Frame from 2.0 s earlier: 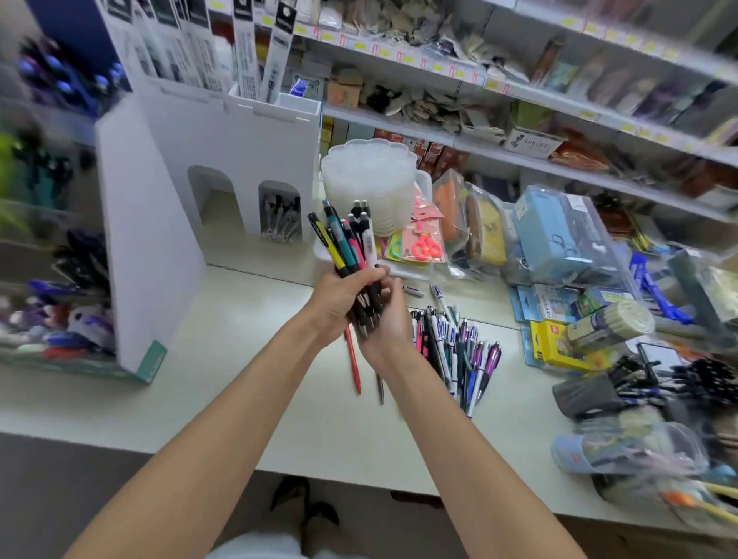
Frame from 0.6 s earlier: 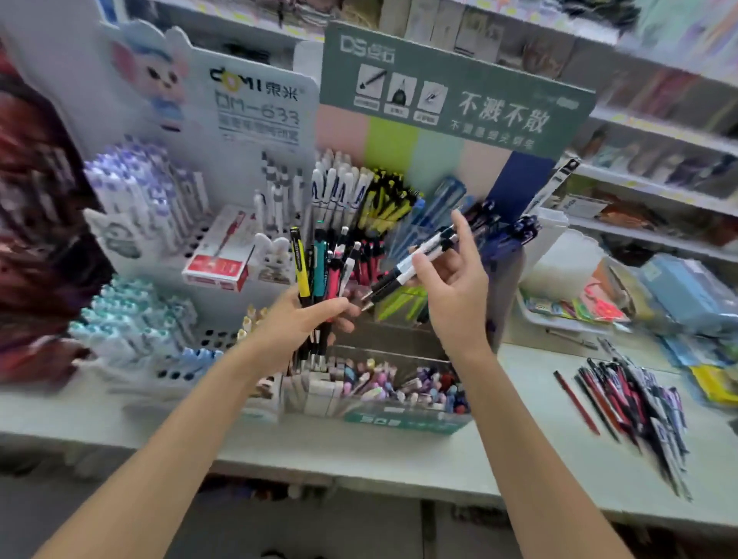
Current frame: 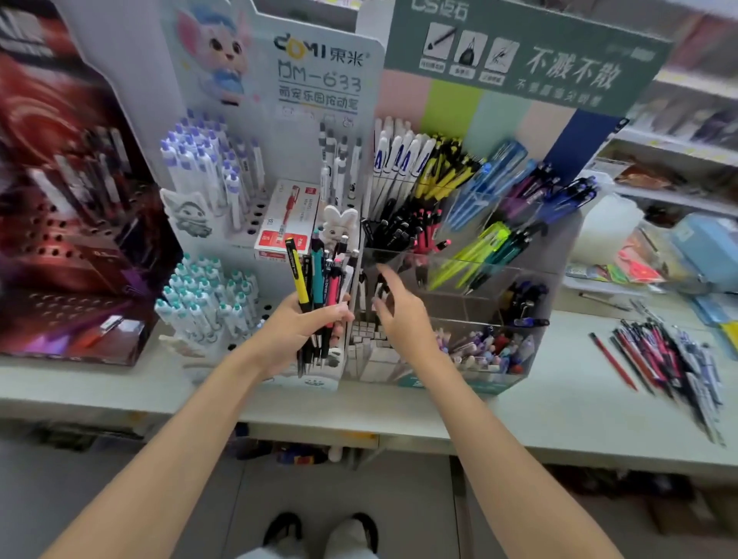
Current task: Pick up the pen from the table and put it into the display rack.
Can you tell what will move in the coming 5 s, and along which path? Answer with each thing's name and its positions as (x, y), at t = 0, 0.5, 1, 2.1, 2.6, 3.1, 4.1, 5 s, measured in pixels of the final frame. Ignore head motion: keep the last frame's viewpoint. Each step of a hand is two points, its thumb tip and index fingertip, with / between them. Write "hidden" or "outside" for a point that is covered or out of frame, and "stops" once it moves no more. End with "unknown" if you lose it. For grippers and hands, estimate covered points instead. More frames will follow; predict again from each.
bunch of assorted pens: (318, 302) (335, 300) (322, 299) (339, 291) (318, 317) (307, 310) (421, 283) (387, 263)
black and white pen: (346, 282) (376, 279) (398, 279) hidden hidden hidden hidden hidden
black and white pen: hidden hidden hidden (376, 274) (409, 244) (374, 296) hidden hidden
teal pen: (317, 282) (341, 281) (323, 282) (366, 265) (365, 291) (351, 277) (499, 256) hidden
pink pen: (332, 293) (354, 295) (342, 291) (380, 291) (369, 304) (360, 283) (474, 260) (461, 204)
yellow pen: (299, 284) (321, 282) (303, 283) (323, 271) (306, 291) (290, 285) (413, 262) (395, 243)
left hand: (347, 308)/(351, 307) (367, 316)/(369, 309) (350, 309)/(357, 304) (371, 302)/(383, 291) (349, 319)/(358, 314) (337, 307)/(349, 297) (453, 290)/(462, 275) (415, 255)/(406, 268)
right hand: (374, 300)/(380, 263) (380, 257)/(382, 238) (405, 266)/(414, 244) (392, 256)/(391, 240) (431, 229)/(438, 211) (376, 296)/(372, 270) (515, 250)/(515, 228) (473, 187)/(480, 163)

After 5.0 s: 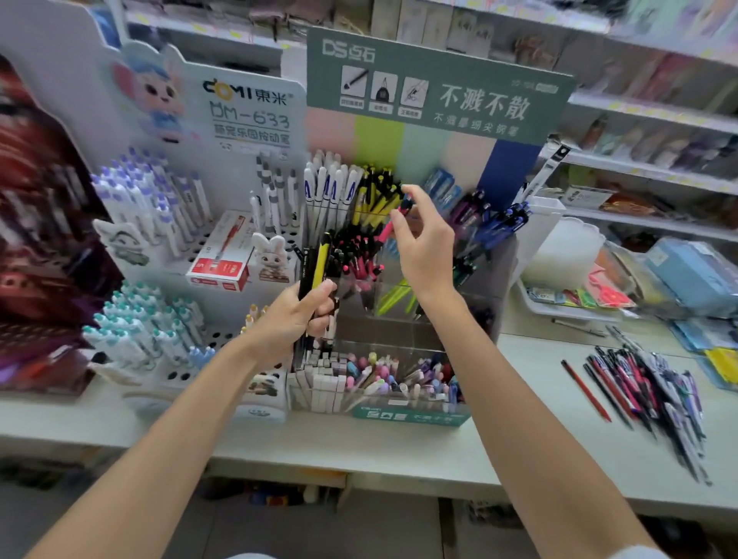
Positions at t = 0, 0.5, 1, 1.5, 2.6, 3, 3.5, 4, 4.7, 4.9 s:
bunch of assorted pens: (311, 288) (306, 293) (326, 285) (311, 265) hidden hidden hidden hidden hidden hidden
yellow pen: (319, 269) (324, 266) (404, 211) (373, 203) hidden hidden hidden hidden hidden hidden
black pens: hidden hidden hidden (309, 253) (346, 223) (320, 254) (320, 254) (320, 254) hidden hidden
black and white pen: hidden hidden (336, 277) (322, 246) (267, 242) (267, 259) (327, 305) (323, 324) hidden hidden
left hand: (337, 279)/(334, 293) (325, 287)/(337, 290) (335, 273)/(346, 282) (325, 256)/(338, 249) (271, 250)/(289, 247) (276, 265)/(291, 260) (263, 291)/(268, 283) (303, 305)/(308, 300) (603, 417)/(599, 412) (617, 400)/(610, 394)
right hand: (395, 213)/(403, 191) (336, 247)/(339, 220) (422, 198)/(442, 183) (401, 178)/(409, 148) (352, 208)/(367, 165) (311, 234)/(317, 206) (341, 289)/(352, 266) (392, 340)/(393, 317) outside/(734, 475) (734, 464)/(721, 445)

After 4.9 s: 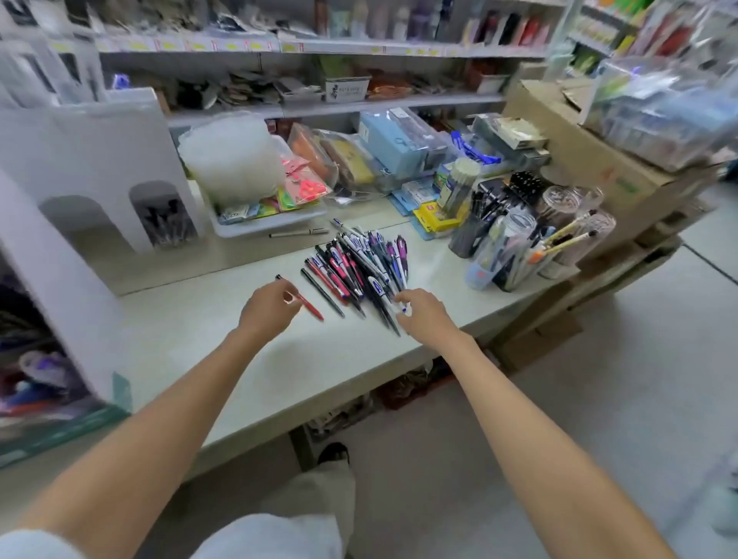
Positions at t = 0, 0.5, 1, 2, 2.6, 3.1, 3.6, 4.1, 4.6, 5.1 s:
bunch of pink, orange, black and white pens: hidden (334, 275) (342, 269) (309, 250) (236, 218) (14, 212) outside outside outside outside
orange pens: hidden hidden hidden hidden hidden (43, 182) outside outside outside outside
left hand: (298, 302)/(298, 297) (334, 270)/(291, 276) (357, 266)/(321, 271) (324, 240)/(323, 238) (276, 229)/(254, 222) (61, 237)/(70, 225) outside outside outside outside
right hand: (397, 314)/(394, 301) (380, 260)/(383, 247) (372, 262)/(370, 248) (296, 202)/(293, 196) (271, 220)/(236, 234) (32, 202)/(35, 149) outside outside outside outside

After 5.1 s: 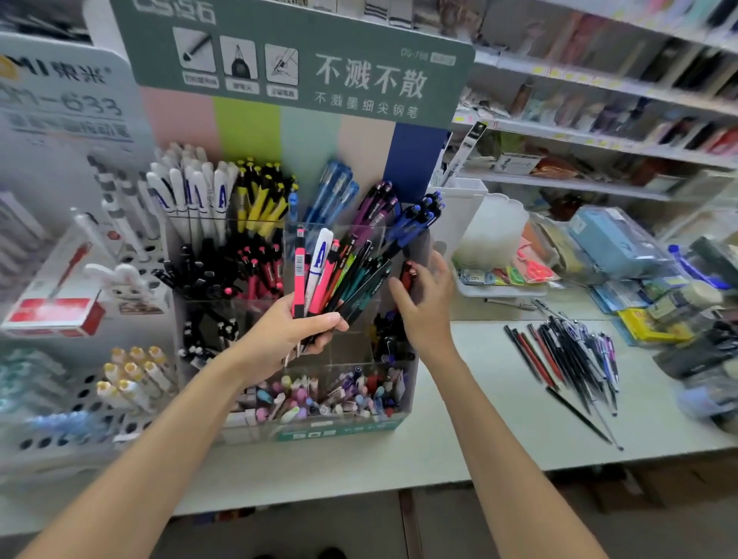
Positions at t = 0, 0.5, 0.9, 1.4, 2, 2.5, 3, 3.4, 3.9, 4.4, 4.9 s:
bunch of pink, orange, black and white pens: (323, 282) (292, 271) (98, 257) (69, 267) (93, 280) (81, 289) (94, 286) (170, 268) (247, 248) (267, 259) (257, 269)
black pens: (360, 286) (322, 252) (259, 198) (175, 279) (173, 291) (180, 246) (181, 273) hidden hidden hidden hidden
pink pens: hidden hidden hidden hidden hidden hidden hidden (198, 266) (265, 233) (293, 257) (319, 212)
orange pen: hidden hidden (151, 229) (98, 237) (127, 255) (112, 263) (179, 259) (229, 256) (289, 253) (299, 260) (308, 267)
left hand: (338, 318)/(341, 322) (319, 299)/(322, 296) (156, 281)/(154, 284) (110, 293)/(137, 284) (119, 294)/(159, 296) (101, 304)/(147, 302) (98, 290)/(162, 293) (185, 282)/(218, 276) (270, 270)/(290, 267) (283, 277)/(308, 286) (279, 302)/(290, 305)
right hand: (391, 280)/(399, 269) (321, 250)/(333, 205) (290, 173)/(324, 137) (190, 270)/(187, 253) (200, 326)/(194, 307) (219, 213)/(227, 180) (189, 258)/(186, 243) (211, 227)/(213, 204) (274, 236)/(279, 207) (295, 232)/(288, 211) (335, 191)/(332, 165)

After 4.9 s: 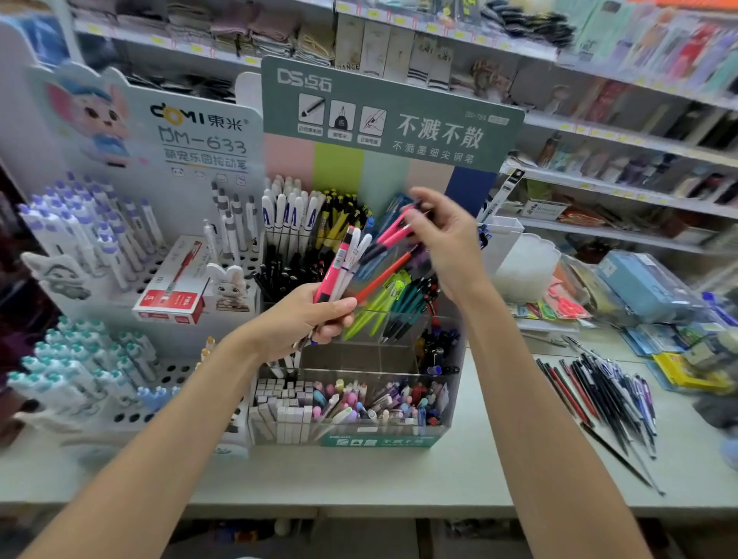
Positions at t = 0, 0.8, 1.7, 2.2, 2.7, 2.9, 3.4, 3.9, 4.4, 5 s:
bunch of pink, orange, black and white pens: (339, 277) (263, 270) (315, 285) (322, 292) (322, 287) (284, 272) (282, 280) (318, 284) (325, 266) (246, 258)
pink pens: (392, 234) (336, 292) hidden hidden hidden hidden hidden hidden hidden hidden
pink pens: (332, 272) (249, 263) (303, 280) (319, 283) (405, 203) (382, 240) (332, 295) hidden hidden (329, 299)
white pens with blue clips: (354, 259) (272, 254) (327, 279) (344, 281) (328, 272) (288, 263) (290, 270) (326, 270) (334, 254) (329, 190)
orange pen: (381, 278) (297, 253) (336, 284) (331, 286) (327, 286) (299, 255) (300, 264) (330, 281) (346, 258) (266, 244)
black pen: hidden hidden hidden hidden hidden (273, 269) (273, 269) (310, 269) (310, 261) (238, 259)
left hand: (356, 305)/(361, 309) (282, 288)/(285, 284) (326, 297)/(330, 310) (337, 301)/(358, 308) (314, 290)/(336, 303) (287, 285)/(303, 286) (288, 285)/(303, 280) (321, 284)/(338, 282) (327, 274)/(342, 270) (258, 263)/(273, 269)
right hand: (407, 218)/(406, 197) (340, 280)/(342, 260) (328, 245)/(331, 221) (332, 267)/(326, 260) (429, 190)/(419, 189) (405, 218)/(401, 217) (328, 288)/(333, 276) (340, 250)/(349, 229) (348, 232)/(349, 215) (364, 163)/(361, 153)

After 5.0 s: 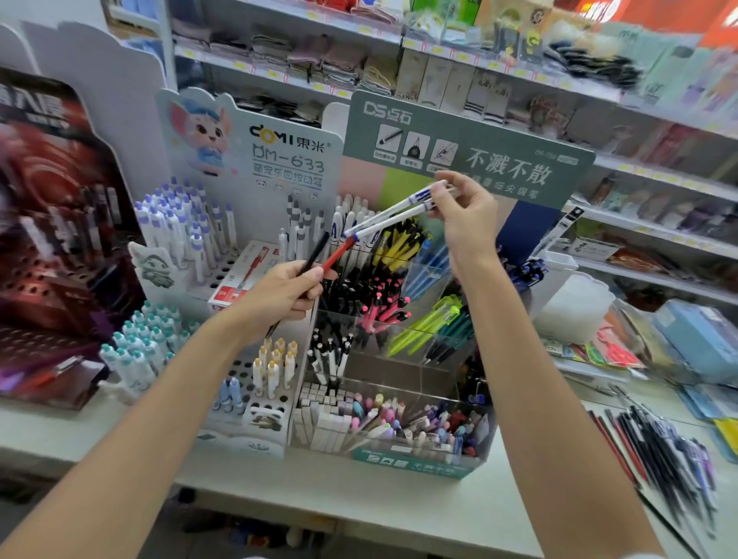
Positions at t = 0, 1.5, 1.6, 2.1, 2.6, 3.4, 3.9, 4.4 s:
bunch of pink, orange, black and white pens: (314, 267) (307, 243) (306, 241) (317, 248) hidden hidden hidden hidden
white pens with blue clips: (394, 212) (358, 221) (357, 234) stops
orange pen: (336, 256) (326, 221) (324, 221) (339, 223) (563, 301) (520, 331) (498, 347) (498, 347)
black pen: (307, 267) (298, 245) (296, 245) (309, 248) (427, 305) (405, 260) (376, 258) hidden
left hand: (324, 273)/(336, 280) (314, 250)/(329, 250) (312, 249)/(329, 249) (324, 253)/(341, 253) (424, 302)/(445, 306) (371, 298)/(366, 285) (308, 308)/(301, 299) (330, 325)/(326, 315)
right hand: (433, 190)/(432, 181) (357, 205)/(359, 191) (352, 216)/(357, 191) (366, 202)/(375, 168) (578, 288)/(602, 270) (425, 238)/(430, 215) (389, 252)/(399, 228) (426, 296)/(421, 284)

